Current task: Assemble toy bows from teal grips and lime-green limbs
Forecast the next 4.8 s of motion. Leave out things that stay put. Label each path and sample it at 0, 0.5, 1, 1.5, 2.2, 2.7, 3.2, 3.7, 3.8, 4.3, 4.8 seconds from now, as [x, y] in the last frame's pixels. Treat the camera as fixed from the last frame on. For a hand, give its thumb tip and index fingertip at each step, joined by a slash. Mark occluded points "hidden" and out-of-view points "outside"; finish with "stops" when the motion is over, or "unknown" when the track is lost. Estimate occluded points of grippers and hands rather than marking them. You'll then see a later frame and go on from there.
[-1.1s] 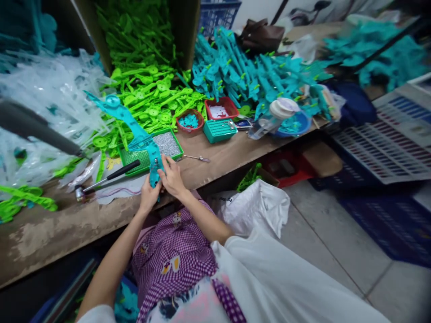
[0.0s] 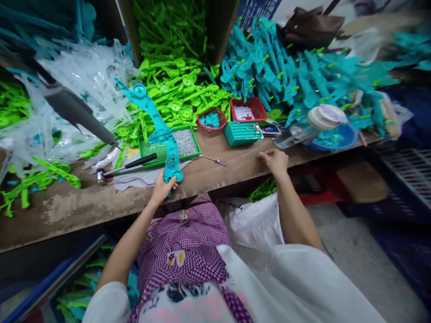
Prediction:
teal plastic bow grip: [160, 135] [157, 137] [158, 138] [186, 170] [197, 180] [164, 198] [140, 192] [142, 191] [141, 194] [146, 189] [146, 189]
thin red wire with LED: [135, 181] [135, 181] [135, 181] [135, 181] [135, 181] [141, 227] [139, 200] [160, 180] [159, 174] [166, 174] [166, 180]
left hand: [177, 177]/[172, 172] [178, 178]/[175, 171] [178, 180]/[175, 171] [151, 198]/[146, 181] [149, 208]/[150, 206] [137, 235]/[146, 230] [131, 207]/[133, 204] [162, 185]/[163, 179] [160, 175]/[162, 174] [167, 175]/[165, 174] [167, 180]/[168, 180]
right hand: [255, 152]/[260, 157] [175, 160]/[174, 162] [175, 170]/[172, 163] [191, 177]/[191, 178] [201, 190]/[200, 187] [184, 184]/[177, 183] [158, 198]/[153, 193] [156, 175]/[161, 176] [159, 166]/[160, 172] [166, 175]/[169, 177] [165, 181]/[170, 182]

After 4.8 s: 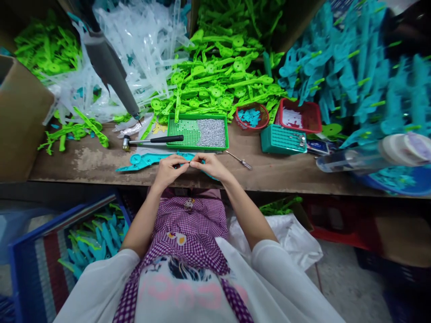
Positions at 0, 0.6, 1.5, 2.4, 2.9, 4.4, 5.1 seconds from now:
teal plastic bow grip: [185, 158] [185, 158] [185, 158] [185, 158] [185, 158] [185, 158] [177, 165]
thin red wire with LED: [189, 162] [200, 172] [182, 194] [181, 198] [196, 167] [175, 199] [192, 162]
left hand: [190, 163]/[191, 163] [176, 178]/[178, 177] [176, 187]/[176, 186] [179, 195]/[177, 184] [130, 140]/[123, 138] [171, 191]/[168, 188] [170, 166]/[163, 167]
right hand: [188, 163]/[192, 165] [213, 161]/[209, 164] [187, 191]/[184, 185] [181, 198]/[179, 198] [266, 192]/[266, 193] [182, 197]/[180, 201] [193, 164]/[191, 166]

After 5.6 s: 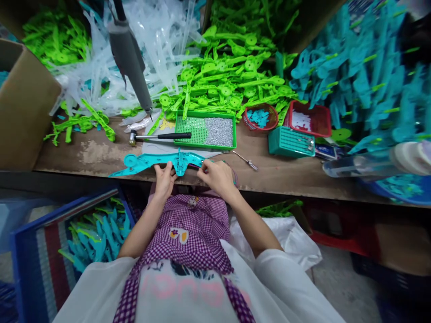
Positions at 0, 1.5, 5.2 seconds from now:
teal plastic bow grip: [181, 162] [183, 161] [187, 157]
left hand: [174, 160]/[164, 163] [176, 161]/[169, 162] [198, 164]/[196, 154]
right hand: [201, 168]/[202, 170] [193, 165]/[193, 166] [197, 155]/[195, 155]

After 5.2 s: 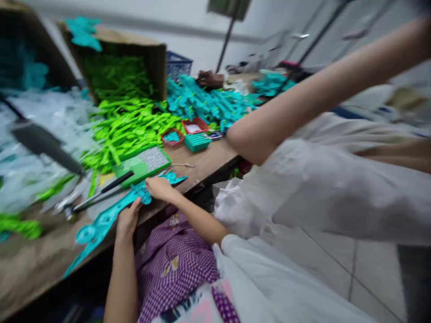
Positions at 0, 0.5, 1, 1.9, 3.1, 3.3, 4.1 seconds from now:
thin red wire with LED: hidden hidden [153, 187] [150, 190] [143, 192] [142, 192] [136, 195]
left hand: [150, 189]/[145, 185] [143, 200]/[135, 190] [144, 201]/[134, 191] [139, 209]/[140, 208] [137, 202]/[136, 203] [130, 203]/[131, 205] [121, 207]/[121, 206]
right hand: [147, 186]/[147, 188] [148, 186]/[149, 188] [152, 192]/[153, 195] [150, 195]/[151, 196] [147, 195]/[147, 194] [151, 194]/[146, 192] [148, 194]/[149, 196]

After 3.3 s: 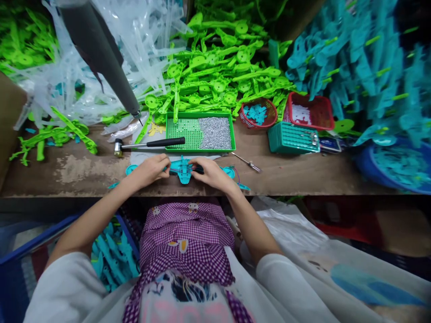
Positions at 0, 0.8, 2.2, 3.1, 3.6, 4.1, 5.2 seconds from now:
thin red wire with LED: [183, 164] [177, 164] [186, 161] [174, 160] [168, 159] [170, 162] [162, 162]
left hand: [166, 169]/[167, 171] [158, 167]/[158, 167] [158, 167]/[157, 162] [159, 167]/[157, 162] [155, 158]/[146, 154] [132, 163]/[125, 163] [128, 163]/[117, 162]
right hand: [191, 172]/[187, 166] [188, 170]/[188, 172] [218, 170]/[217, 171] [194, 172]/[185, 171] [218, 182]/[219, 177] [228, 173]/[230, 169] [201, 153]/[199, 155]

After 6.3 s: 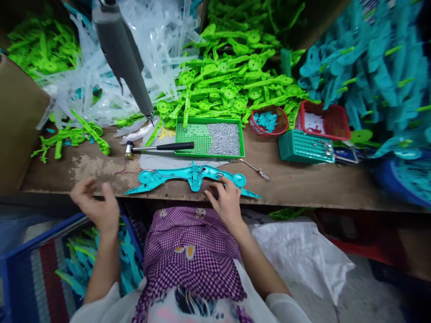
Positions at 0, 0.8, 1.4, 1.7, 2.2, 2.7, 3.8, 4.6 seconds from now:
small black-handled hammer: [160, 148] [160, 148] [160, 148] [160, 148] [153, 150] [177, 159] [215, 96] [210, 106]
lime-green bow limb: [91, 131] [91, 131] [91, 131] [91, 131] [86, 133] [86, 131] [248, 45] [251, 154]
left hand: [108, 182]/[91, 177] [203, 188]/[205, 174] [204, 189]/[203, 172] [150, 182]/[142, 173] [116, 153]/[104, 148] [114, 153]/[100, 148] [167, 179]/[161, 165] [84, 138]/[89, 137]
right hand: [207, 190]/[209, 185] [234, 183]/[226, 170] [238, 170]/[217, 160] [242, 172]/[225, 156] [169, 152]/[164, 146] [195, 175]/[191, 165] [231, 126]/[232, 111] [195, 182]/[191, 174]

